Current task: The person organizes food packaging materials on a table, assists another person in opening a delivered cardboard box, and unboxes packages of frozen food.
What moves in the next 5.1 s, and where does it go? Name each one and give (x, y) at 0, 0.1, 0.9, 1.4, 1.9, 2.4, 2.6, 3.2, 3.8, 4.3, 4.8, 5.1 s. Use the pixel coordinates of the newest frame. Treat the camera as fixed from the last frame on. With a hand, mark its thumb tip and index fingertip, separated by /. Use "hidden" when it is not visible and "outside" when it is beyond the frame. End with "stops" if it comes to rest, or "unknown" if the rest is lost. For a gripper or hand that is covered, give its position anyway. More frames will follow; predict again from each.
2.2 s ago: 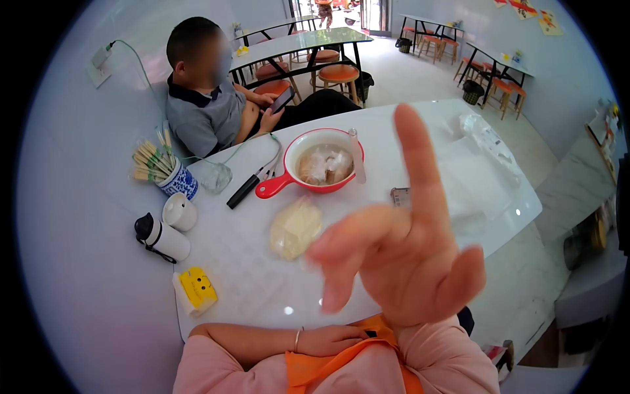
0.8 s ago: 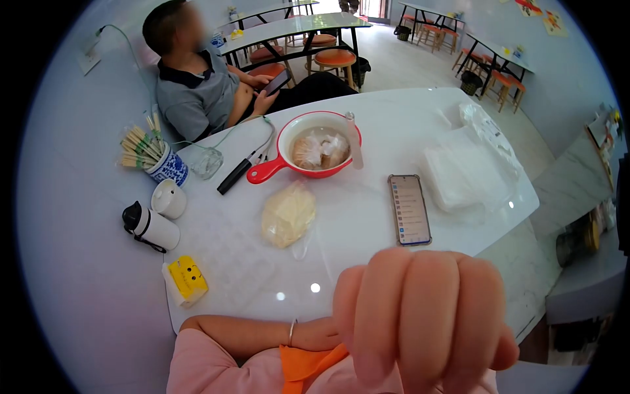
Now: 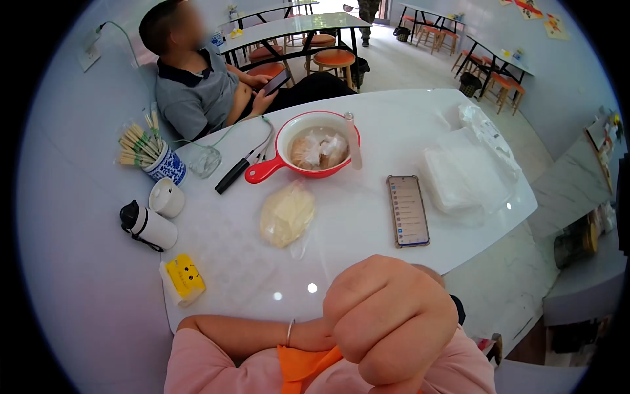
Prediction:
white containers in a clear plastic bag: (459, 177) (459, 177) (459, 177) (459, 177) (491, 197) (471, 184) (465, 180) (480, 204) (489, 276) (452, 284) (354, 270) (340, 265)
clear plastic tray lid: hidden hidden hidden (483, 168) (467, 155) (460, 148) (459, 147) (487, 168) (501, 233) (479, 230) (364, 195) (326, 208)
left hand: (351, 336)/(361, 336) (351, 336)/(361, 337) (352, 340)/(361, 339) (355, 340)/(363, 339) (354, 341)/(361, 336) (354, 343)/(360, 338) (353, 342)/(360, 338) (353, 344)/(360, 339) (356, 346)/(361, 340) (353, 352)/(359, 343) stops
right hand: (376, 385)/(355, 367) (391, 388)/(352, 368) (343, 123)/(338, 91) (508, 176)/(511, 177) (486, 177)/(498, 177) (478, 176)/(489, 182) (477, 175)/(482, 177) (500, 209)/(500, 208) (513, 269)/(509, 259) (494, 280)/(486, 268) (409, 266)/(417, 247) (392, 273)/(407, 249)

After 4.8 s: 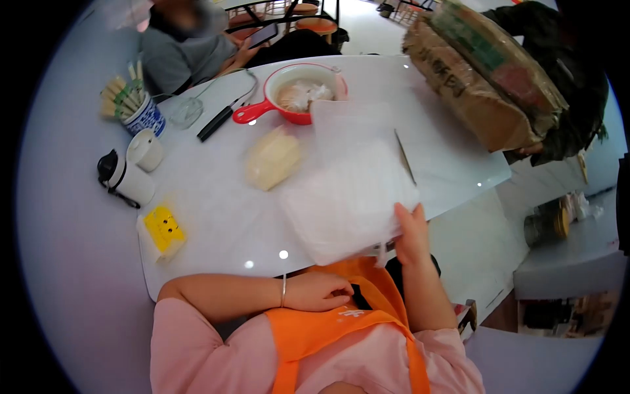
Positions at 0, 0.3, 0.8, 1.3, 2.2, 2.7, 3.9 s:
white containers in a clear plastic bag: (346, 205) (329, 203) (322, 196) stops
clear plastic tray lid: (352, 138) (315, 149) stops
left hand: (346, 299)/(348, 292) (347, 299)/(349, 292) (349, 293)/(352, 286) (351, 295)/(355, 288) (503, 231)/(505, 226) (543, 156)/(547, 137) (548, 143)/(553, 138)
right hand: (399, 204)/(403, 190) (382, 211)/(394, 191) (412, 226)/(418, 208) (440, 257)/(442, 254) (423, 275)/(427, 266) (427, 276)/(430, 268) (431, 275)/(433, 269)

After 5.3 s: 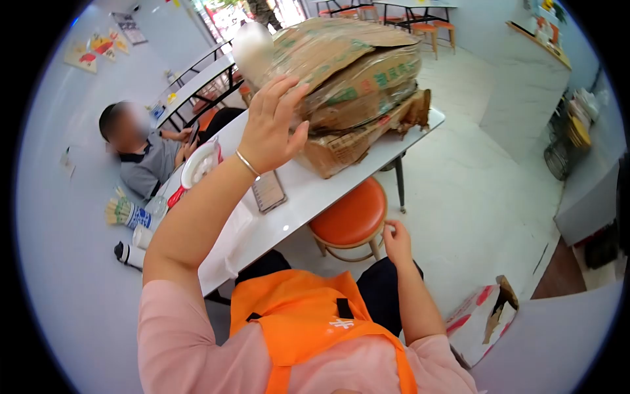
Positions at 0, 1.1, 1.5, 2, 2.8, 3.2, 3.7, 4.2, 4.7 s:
white containers in a clear plastic bag: (228, 236) (228, 236) (228, 236) (216, 230) (213, 231) (216, 228) (201, 243) (181, 255) (172, 264)
clear plastic tray lid: (202, 206) (202, 206) (202, 206) (202, 206) (202, 206) (202, 205) (182, 214) (171, 235) (171, 241)
left hand: (300, 119)/(304, 81) (240, 285)/(245, 271) (231, 247)/(232, 221) (239, 241)/(241, 214) (234, 266)/(241, 250) (248, 236)/(254, 220) (231, 250)/(236, 240) (211, 278)/(219, 266) (189, 287)/(181, 256)
right hand: (386, 224)/(387, 219) (361, 251)/(364, 251) stops

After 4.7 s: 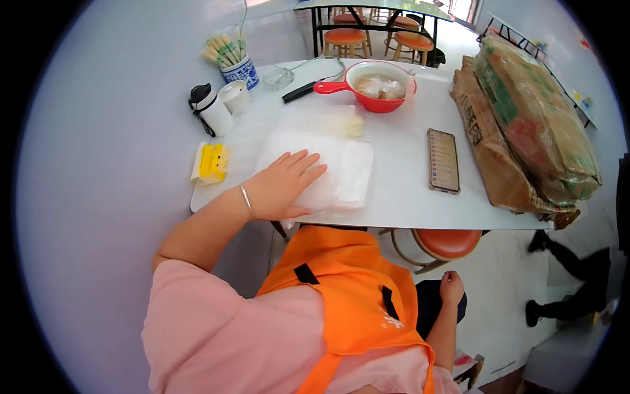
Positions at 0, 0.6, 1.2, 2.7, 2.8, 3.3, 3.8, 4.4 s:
white containers in a clear plastic bag: (320, 172) (320, 172) (320, 172) (224, 97) (224, 99) (213, 95) (257, 122) (256, 140)
clear plastic tray lid: (317, 136) (255, 94) (250, 141) (250, 141) (250, 141) (250, 141) hidden hidden
left hand: (303, 208)/(326, 167) (240, 130)/(249, 106) (272, 180)/(287, 152) (197, 76)/(210, 73) (198, 76)/(209, 73) (179, 61)/(199, 46) (247, 65)/(253, 63) (281, 111)/(275, 107)

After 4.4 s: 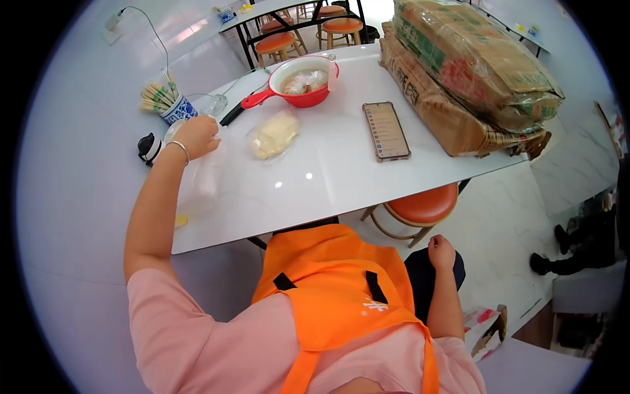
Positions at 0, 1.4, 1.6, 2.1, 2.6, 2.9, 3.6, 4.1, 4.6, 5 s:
white containers in a clear plastic bag: (197, 172) (172, 154) stops
bag of pale yellow food: (275, 134) (286, 125) (285, 123) (280, 134) (261, 155) (246, 167) (244, 171) stops
red saucepan with food: (303, 81) (303, 81) (303, 81) (303, 81) (303, 81) (303, 81) (303, 81) (299, 82) (293, 85) (270, 95)
smartphone: (386, 131) (386, 131) (386, 131) (386, 131) (386, 131) (386, 131) (386, 131) (386, 131) (382, 129) (345, 151)
left hand: (214, 138)/(208, 136) (293, 128)/(285, 107) (293, 127)/(288, 109) (284, 139)/(281, 125) (272, 154)/(268, 141) (269, 156)/(265, 146) (266, 149)/(260, 126) (256, 86)/(250, 80) (255, 106)/(248, 107) (233, 119)/(223, 121)
right hand: (433, 238)/(434, 238) (446, 224)/(448, 222) (519, 202)/(518, 193) (538, 161)/(531, 159) (534, 158)/(525, 158) (519, 151)/(510, 145) (517, 151)/(511, 147) (418, 172)/(438, 155) (372, 153)/(396, 121) (346, 179)/(362, 140)

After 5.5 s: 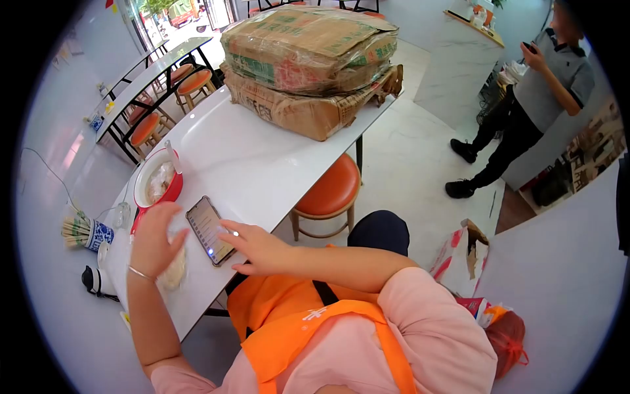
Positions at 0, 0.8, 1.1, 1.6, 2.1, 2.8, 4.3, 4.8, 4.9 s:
left hand: (181, 230)/(177, 206) (193, 356)/(209, 365) (148, 357)/(155, 364) (121, 345)/(127, 339) (119, 326)/(130, 314) (140, 334)/(157, 319) (140, 341)/(150, 324) stops
right hand: (240, 263)/(224, 232) (320, 266)/(321, 264) (320, 272)/(322, 269) (310, 269)/(318, 266) stops

